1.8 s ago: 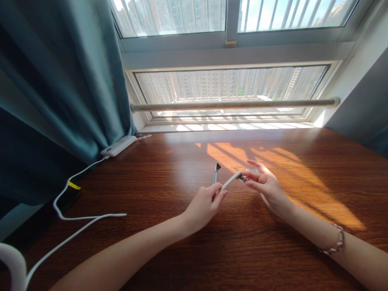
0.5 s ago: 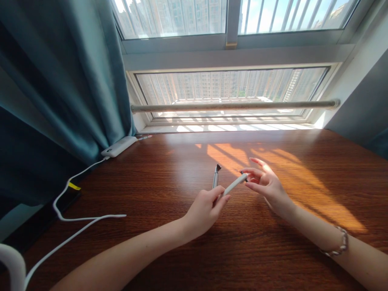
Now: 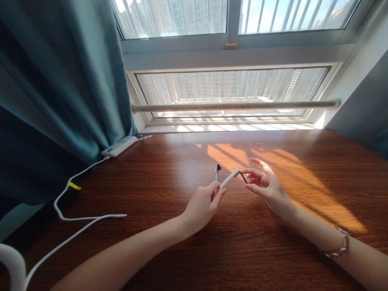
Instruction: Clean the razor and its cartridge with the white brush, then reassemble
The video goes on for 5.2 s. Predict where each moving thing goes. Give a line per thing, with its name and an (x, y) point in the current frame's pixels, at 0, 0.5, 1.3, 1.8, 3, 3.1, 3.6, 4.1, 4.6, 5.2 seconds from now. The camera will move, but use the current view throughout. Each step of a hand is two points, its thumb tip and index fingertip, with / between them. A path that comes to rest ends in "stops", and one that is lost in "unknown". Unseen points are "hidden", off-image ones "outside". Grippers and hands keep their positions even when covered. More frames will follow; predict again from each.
white brush: (221, 187) (226, 191) (225, 190) (224, 188) (223, 189) (224, 187) (226, 190) (225, 187) (226, 190) (237, 213)
black and green razor cartridge: (244, 177) (246, 175) (244, 177) (243, 181) (247, 176) (247, 176) (248, 175) (243, 180) (241, 184) (257, 171)
left hand: (225, 191)/(220, 200) (229, 196)/(221, 207) (226, 196)/(221, 203) (225, 194)/(221, 201) (225, 193)/(218, 200) (225, 194)/(220, 201) (227, 196)/(221, 204) (226, 194)/(220, 201) (225, 194)/(219, 199) (234, 212)/(226, 218)
right hand: (245, 185)/(252, 159) (247, 182)/(254, 158) (245, 185)/(255, 159) (245, 188)/(256, 160) (246, 184)/(257, 160) (246, 184)/(257, 159) (246, 183)/(258, 159) (246, 187)/(250, 164) (245, 189)/(249, 165) (257, 177)/(260, 154)

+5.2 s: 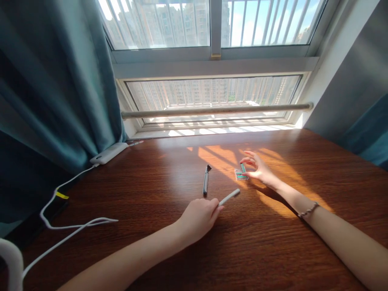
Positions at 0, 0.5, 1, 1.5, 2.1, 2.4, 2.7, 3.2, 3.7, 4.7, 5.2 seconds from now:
white brush: (221, 204) (236, 208) (235, 209) (231, 212) stops
black and green razor cartridge: (243, 168) (241, 172) (236, 174) (229, 187) (233, 183) (233, 184) (233, 183) (227, 173) (227, 174) (224, 175) (242, 164)
black and green razor cartridge: (242, 177) hidden hidden hidden (224, 192) (224, 192) (224, 191) (227, 185) (228, 187) (235, 195) (235, 195)
clear plastic cartridge case: (241, 175) (241, 175) (241, 175) (230, 187) (229, 187) (229, 187) (229, 187) (227, 179) (228, 181) (224, 180) (242, 168)
left hand: (222, 207)/(215, 213) (239, 216)/(233, 214) (242, 210)/(232, 205) (223, 180)/(238, 187) (222, 178)/(236, 191) (223, 178)/(237, 189) (222, 178)/(236, 192) (220, 175)/(235, 182) (225, 180)/(234, 179) (220, 177)/(230, 183) (229, 189)/(232, 191)
right hand: (243, 174)/(245, 153) (242, 180)/(242, 154) (235, 183)/(240, 154) (230, 193)/(232, 167) (235, 194)/(229, 164) (237, 194)/(229, 162) (238, 194)/(230, 162) (238, 181)/(233, 162) (236, 184)/(231, 185) (231, 190)/(229, 170) (244, 175)/(242, 161)

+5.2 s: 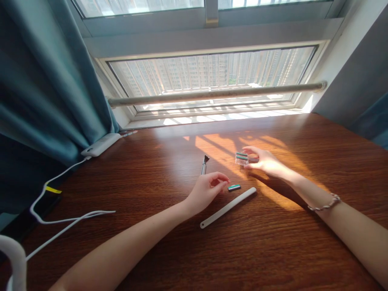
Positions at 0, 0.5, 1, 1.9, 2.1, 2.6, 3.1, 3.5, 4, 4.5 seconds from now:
white brush: (229, 206) (229, 206) (229, 208) (250, 187) (241, 192) (243, 193) (242, 196) (241, 197) (244, 192) (244, 192)
black and green razor cartridge: (234, 188) (234, 188) (234, 188) (212, 177) (213, 185) (215, 186) stops
left hand: (227, 182)/(231, 185) (224, 191)/(225, 192) (228, 195)/(244, 185) (208, 182)/(214, 175) (210, 187)/(217, 180) (218, 198)/(218, 182) (218, 200)/(217, 182) (218, 200)/(214, 183) (220, 205)/(218, 186) (219, 203)/(217, 182)
right hand: (244, 167)/(242, 151) (250, 165)/(247, 144) (226, 217)/(228, 213) (255, 197)/(245, 180) (252, 204)/(239, 187) (253, 203)/(240, 188) (250, 203)/(238, 190) (247, 203)/(236, 193) (251, 199)/(240, 187) (250, 199)/(241, 188)

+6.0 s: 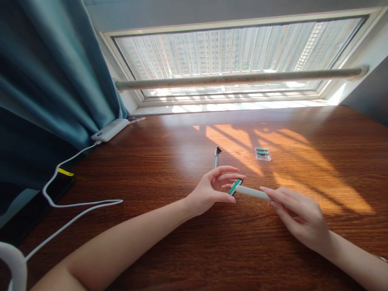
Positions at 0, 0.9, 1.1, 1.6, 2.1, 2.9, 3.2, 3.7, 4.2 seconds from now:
white brush: (266, 196) (264, 190) (262, 193) (265, 189) (263, 193) (261, 196) (262, 192) (262, 190) (262, 195)
left hand: (237, 206)/(236, 172) (238, 204)/(236, 174) (239, 204)/(237, 175) (238, 202)/(236, 173) (239, 201)/(237, 176) (236, 196)/(234, 172) (239, 201)/(233, 171) (238, 200)/(230, 168) (237, 197)/(226, 165)

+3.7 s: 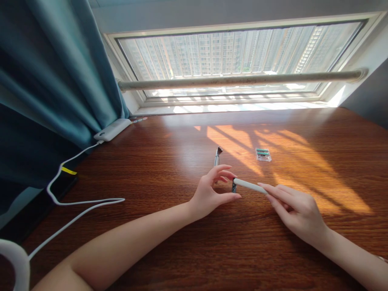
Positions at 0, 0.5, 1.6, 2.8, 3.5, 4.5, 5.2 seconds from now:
white brush: (263, 190) (262, 194) (266, 187) (258, 181) (261, 185) stops
left hand: (239, 199)/(231, 168) (238, 196)/(227, 165) (239, 201)/(232, 170) (236, 191)/(238, 184) (236, 189)/(237, 185) (236, 184)/(238, 184) (236, 183)/(237, 182)
right hand: (270, 199)/(261, 187) (270, 201)/(259, 190) (274, 197)/(264, 183) (244, 184)/(239, 174) (263, 187)/(255, 182) stops

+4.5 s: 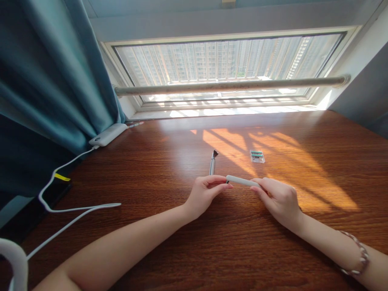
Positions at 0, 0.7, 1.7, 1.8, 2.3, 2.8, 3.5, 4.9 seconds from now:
black and green razor cartridge: (227, 181) (227, 184) (235, 190) (238, 194) (232, 190) (231, 188) (230, 185) (226, 183)
left hand: (230, 186)/(232, 185) (230, 184)/(231, 183) (236, 202)/(237, 179) (236, 204)/(242, 189) (234, 199)/(239, 192) (231, 194)/(237, 187) (231, 191)/(237, 188) (230, 188)/(231, 184)
right hand: (254, 188)/(250, 184) (254, 186)/(251, 184) (241, 199)/(241, 206) (242, 198)/(244, 209) (260, 186)/(250, 194) (257, 185)/(255, 185) (256, 186)/(257, 188) (254, 190)/(254, 189)

